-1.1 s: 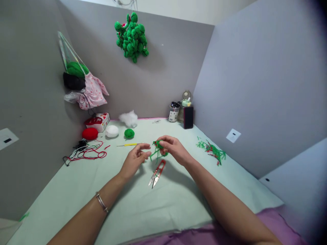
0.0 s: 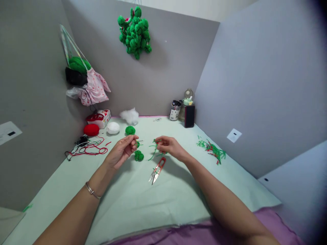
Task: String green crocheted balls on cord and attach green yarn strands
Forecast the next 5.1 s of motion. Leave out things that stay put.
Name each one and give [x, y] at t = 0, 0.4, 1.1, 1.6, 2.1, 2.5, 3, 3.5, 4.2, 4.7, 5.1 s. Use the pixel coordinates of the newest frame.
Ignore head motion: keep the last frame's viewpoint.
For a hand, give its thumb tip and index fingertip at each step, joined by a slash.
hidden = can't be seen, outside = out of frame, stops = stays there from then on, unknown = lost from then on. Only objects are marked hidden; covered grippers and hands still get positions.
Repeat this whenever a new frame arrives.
green crocheted balls on cord: [138, 153] [138, 154] [137, 158] [148, 158] [149, 156] [140, 157] [147, 157] [147, 159] stops
thin metal needle: hidden hidden hidden [156, 138] [149, 144] [153, 140] [150, 145] [150, 146] [151, 146] [151, 148] [150, 149]
left hand: [135, 137]/[137, 138] [136, 137]/[140, 139] [141, 140]/[146, 142] [150, 149]/[152, 154] [150, 148]/[153, 153] [146, 144]/[150, 143] [148, 150]/[154, 143] [147, 151]/[153, 141] [148, 153]/[153, 145] stops
right hand: [158, 147]/[155, 143] [183, 132]/[180, 129] [168, 135]/[166, 136] [158, 141]/[159, 143] [150, 146]/[153, 150] [154, 144]/[154, 144] [151, 148]/[151, 148] [151, 149]/[153, 151] stops

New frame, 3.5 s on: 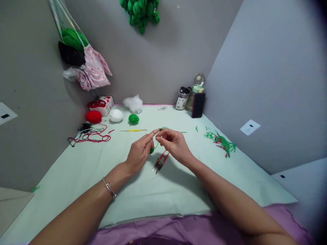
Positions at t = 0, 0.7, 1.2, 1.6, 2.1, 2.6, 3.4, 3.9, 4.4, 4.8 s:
left hand: [152, 140]/[158, 130] [153, 143]/[158, 134] [151, 142]/[158, 136] [151, 142]/[157, 135] [151, 143]/[158, 136] [151, 142]/[157, 137] [152, 138]/[151, 139] [151, 139]/[150, 141] [147, 140]/[146, 141] [146, 139]/[144, 141]

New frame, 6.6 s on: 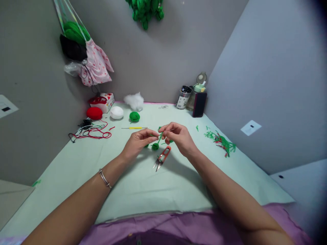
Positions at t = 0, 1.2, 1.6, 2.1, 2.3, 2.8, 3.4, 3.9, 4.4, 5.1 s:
green crocheted balls on cord: [155, 144] [153, 141] [163, 132] [162, 132] [163, 132] [163, 130] [164, 131] [164, 133] [163, 134] [163, 143]
thin metal needle: [162, 132] hidden [171, 120] [173, 119] [174, 118] [176, 117] [177, 117] [177, 117] [174, 118] [162, 131]
left hand: [157, 137]/[157, 135] [152, 130]/[158, 140] [151, 133]/[153, 140] [152, 134]/[156, 136] [153, 136]/[156, 137] [153, 135]/[155, 138] [153, 137]/[157, 136] [155, 142]/[156, 138] [155, 137]/[157, 137] [156, 138]/[158, 135]
right hand: [162, 133]/[167, 135] [160, 136]/[161, 138] [170, 123]/[171, 127] [172, 122]/[173, 125] [173, 121]/[174, 124] [175, 121]/[175, 125] [176, 120]/[177, 124] [176, 121]/[176, 124] [173, 122]/[174, 124] [164, 130]/[165, 131]

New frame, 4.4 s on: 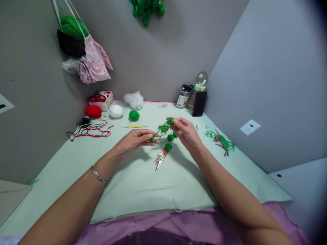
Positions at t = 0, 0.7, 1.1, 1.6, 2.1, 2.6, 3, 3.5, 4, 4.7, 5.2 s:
green crocheted balls on cord: [163, 133] [163, 142] [160, 141] [160, 142] [159, 142] [160, 145] [161, 147] [155, 146] [153, 142] [158, 149] [157, 134]
thin metal needle: [174, 117] [162, 130] [159, 132] [159, 133] [159, 133] [159, 132] [159, 131] [160, 130] [161, 131] [165, 123] [171, 119]
left hand: [155, 136]/[157, 136] [156, 137]/[158, 133] [156, 136]/[160, 133] [157, 137]/[160, 134] [156, 137]/[160, 133] [157, 138]/[159, 136] [157, 138]/[159, 137] [156, 135]/[156, 136] [152, 132]/[151, 130] [161, 141]/[161, 143] [158, 137]/[160, 135]
right hand: [173, 121]/[174, 123] [164, 129]/[165, 130] [160, 133]/[161, 134] [159, 133]/[160, 134] [159, 133]/[160, 135] [159, 136]/[156, 138] [159, 138]/[155, 139] [162, 132]/[159, 135] [162, 133]/[163, 134] [169, 125]/[172, 127] [174, 122]/[175, 122]

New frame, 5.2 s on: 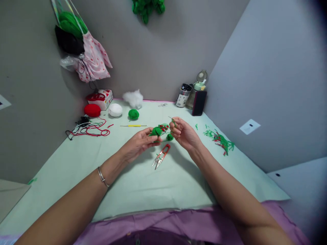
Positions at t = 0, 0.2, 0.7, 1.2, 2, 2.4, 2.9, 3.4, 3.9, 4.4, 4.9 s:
green crocheted balls on cord: [156, 133] [154, 132] [154, 136] [149, 131] [150, 132] [151, 134] [153, 135] [154, 136] stops
thin metal needle: [171, 118] [170, 119] [164, 122] [163, 126] [157, 130] [158, 130] [159, 131] [159, 132] [160, 131] [166, 123] [160, 127]
left hand: [158, 136]/[160, 134] [155, 131]/[158, 132] [156, 132]/[155, 133] [150, 126]/[151, 124] [148, 124]/[149, 127] [148, 126]/[152, 123] [151, 128]/[155, 126] stops
right hand: [173, 122]/[175, 121] [173, 121]/[174, 120] [168, 125]/[168, 123] [166, 126]/[166, 127] [162, 131]/[162, 134] [161, 132]/[162, 133] [160, 133]/[162, 134] [160, 133]/[161, 134] [160, 134]/[160, 129] [167, 125]/[167, 124] [162, 129]/[161, 130]

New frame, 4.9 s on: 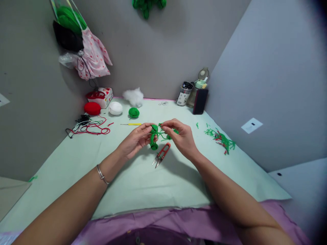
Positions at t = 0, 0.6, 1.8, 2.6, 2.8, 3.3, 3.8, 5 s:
thin metal needle: [160, 126] hidden [166, 120] [158, 133] [158, 133] [158, 132] [158, 131] hidden
left hand: [154, 128]/[155, 127] [159, 133]/[155, 131] [154, 129]/[156, 129] [150, 124]/[154, 122] [150, 125]/[153, 122] [151, 126]/[153, 123] [152, 130]/[155, 123] [159, 138]/[160, 130]
right hand: [163, 128]/[161, 129] [159, 132]/[157, 137] [168, 123]/[167, 127] [161, 133]/[160, 138] [162, 133]/[160, 138] [162, 133]/[160, 138] [162, 133]/[160, 136] [159, 134]/[157, 134]

